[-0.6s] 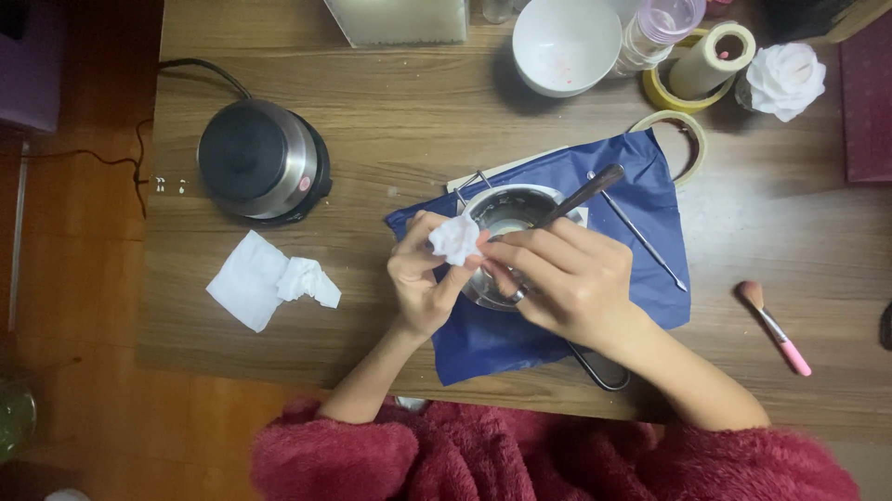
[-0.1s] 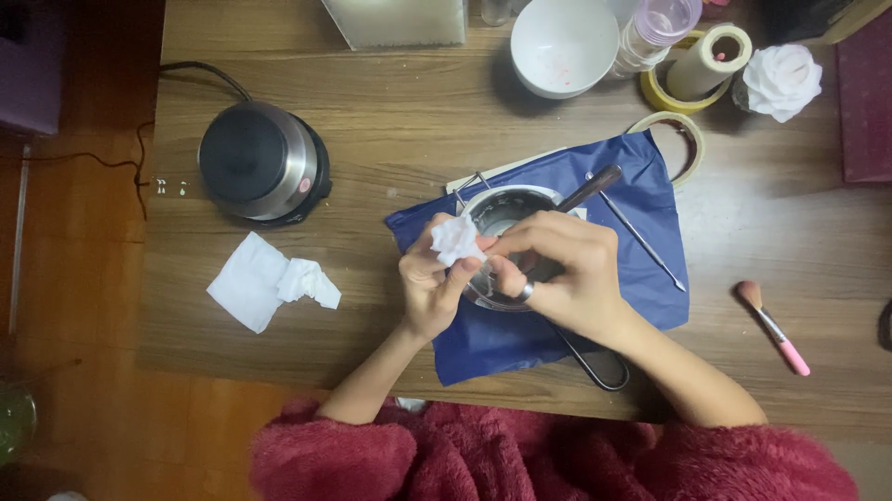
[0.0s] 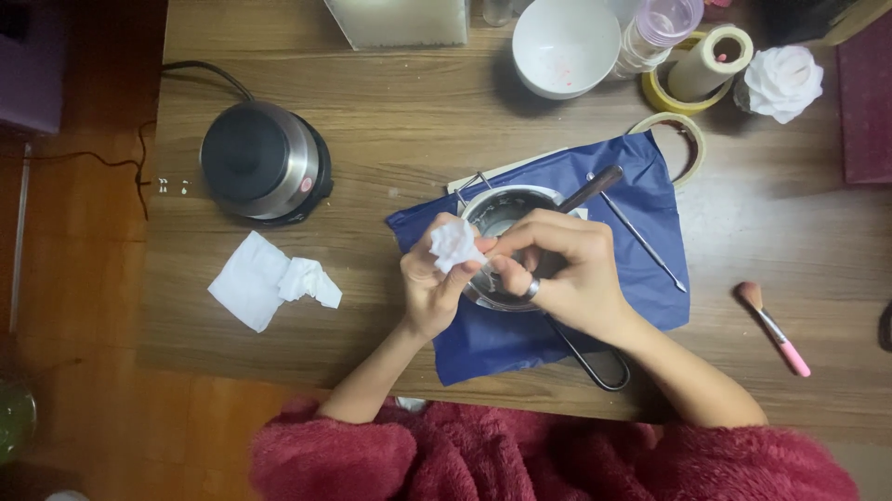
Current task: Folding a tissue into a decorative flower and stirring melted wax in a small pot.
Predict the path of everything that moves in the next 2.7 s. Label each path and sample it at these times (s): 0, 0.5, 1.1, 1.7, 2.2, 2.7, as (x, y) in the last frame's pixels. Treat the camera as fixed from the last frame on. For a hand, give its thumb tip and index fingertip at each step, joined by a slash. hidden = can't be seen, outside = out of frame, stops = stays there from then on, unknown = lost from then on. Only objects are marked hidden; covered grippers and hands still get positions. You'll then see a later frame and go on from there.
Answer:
small white tissue flower: (454, 245) (458, 261) (450, 249) (451, 235) (426, 228) (454, 245)
left hand: (478, 256)/(488, 250) (481, 265)/(490, 268) (486, 251)/(477, 254) (475, 248)/(479, 253) (450, 241)/(462, 246) (476, 262)/(485, 248)
right hand: (489, 255)/(490, 258) (489, 266)/(489, 274) (512, 266)/(489, 249) (490, 260)/(486, 258) (552, 264)/(560, 273) (489, 263)/(490, 254)

